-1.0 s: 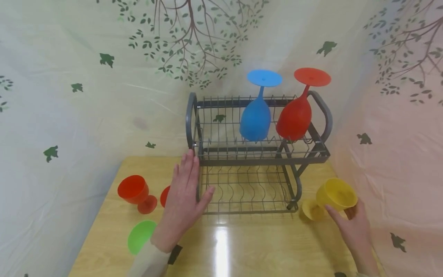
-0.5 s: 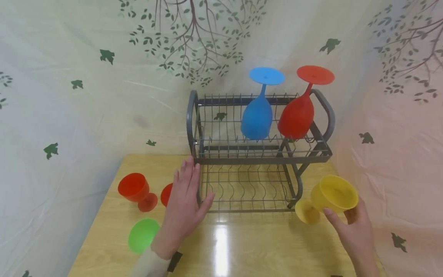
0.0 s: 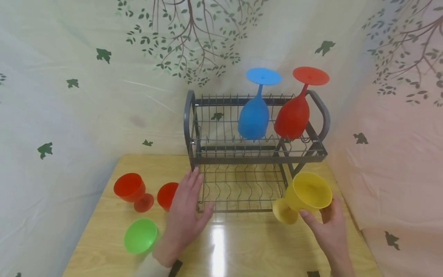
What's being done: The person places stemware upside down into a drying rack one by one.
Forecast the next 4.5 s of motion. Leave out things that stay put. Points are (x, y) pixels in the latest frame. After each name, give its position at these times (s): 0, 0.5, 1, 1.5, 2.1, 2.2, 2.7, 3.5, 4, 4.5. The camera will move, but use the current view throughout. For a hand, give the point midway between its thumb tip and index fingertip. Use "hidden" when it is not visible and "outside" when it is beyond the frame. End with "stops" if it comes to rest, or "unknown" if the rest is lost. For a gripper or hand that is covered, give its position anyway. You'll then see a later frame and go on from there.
yellow plastic goblet: (303, 195) (281, 196) (262, 199) (244, 200) (233, 202) (233, 203) (232, 204) (233, 201) (232, 198) (229, 196)
left hand: (208, 188) (214, 194) (216, 195) (218, 194) (221, 195) (223, 197) (226, 200) (212, 199) (207, 197) (203, 194)
right hand: (309, 199) (287, 197) (266, 201) (246, 201) (234, 203) (232, 204) (227, 208) (267, 193) (273, 190) (266, 191)

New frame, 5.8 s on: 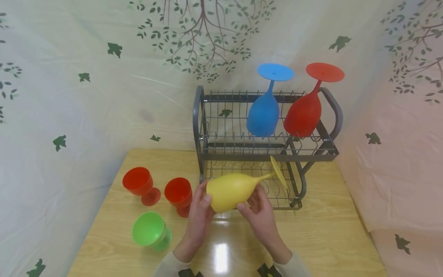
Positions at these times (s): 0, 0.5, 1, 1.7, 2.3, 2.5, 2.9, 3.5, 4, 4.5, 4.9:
yellow plastic goblet: (238, 189) (245, 185) (249, 178) (251, 167) (255, 141) (254, 128) (250, 111) (238, 97) (228, 101) (224, 107) (224, 109)
left hand: (214, 187) (206, 181) (200, 175) (207, 165) stops
right hand: (244, 189) (249, 186) (253, 180) (255, 167) (258, 142) (257, 129) (254, 111) (241, 97) (232, 100) (228, 108) (226, 110)

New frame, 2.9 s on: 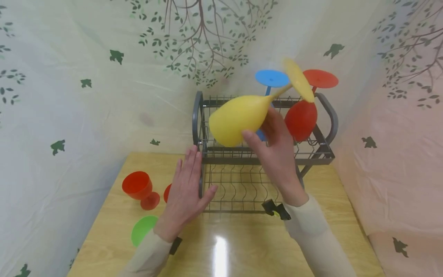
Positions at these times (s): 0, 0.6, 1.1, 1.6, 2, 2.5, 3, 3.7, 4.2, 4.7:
yellow plastic goblet: (247, 115) (236, 101) (227, 105) (223, 111) stops
left hand: (208, 169) (207, 168) (207, 168) (208, 169) (208, 169) (208, 169) (202, 169) (184, 183) (171, 193) (164, 199)
right hand: (250, 115) (239, 101) (230, 105) (226, 113) (225, 114) (227, 112) (247, 117) (264, 159) (264, 188) (262, 196)

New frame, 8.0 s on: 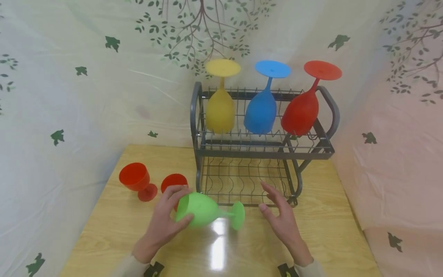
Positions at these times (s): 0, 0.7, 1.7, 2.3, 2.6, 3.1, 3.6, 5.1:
green plastic goblet: (206, 211) (218, 195) (233, 189) (242, 188) (243, 190) (250, 187) (261, 183) (279, 176)
left hand: (194, 202) (201, 190) (211, 185) (222, 187) (225, 188) (222, 188) (225, 201) (225, 211)
right hand: (261, 194) (266, 192) (260, 190) (253, 188) (252, 189) (258, 186) (269, 182) (282, 172)

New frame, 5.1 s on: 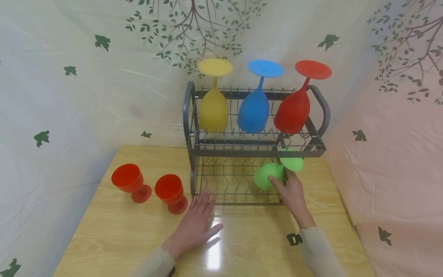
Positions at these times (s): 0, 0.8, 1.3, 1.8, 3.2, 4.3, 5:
right hand: (275, 171) (272, 172) (272, 173) (277, 176) (263, 191) (257, 193) (256, 193)

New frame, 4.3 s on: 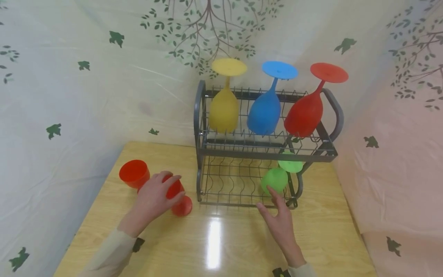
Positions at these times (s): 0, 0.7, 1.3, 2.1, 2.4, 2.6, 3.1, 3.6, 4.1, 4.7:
red plastic goblet: (175, 192) (178, 199) (190, 199) (208, 197) (215, 198) (218, 198) (221, 193) (226, 192) (235, 194) (243, 189)
left hand: (182, 187) (179, 184) (184, 182) (193, 182) (197, 184) (198, 184) (199, 184) (205, 185) (214, 187) (215, 191)
right hand: (264, 196) (263, 195) (261, 195) (259, 194) (257, 194) (257, 194) (260, 192) (249, 195) (239, 194) (247, 189)

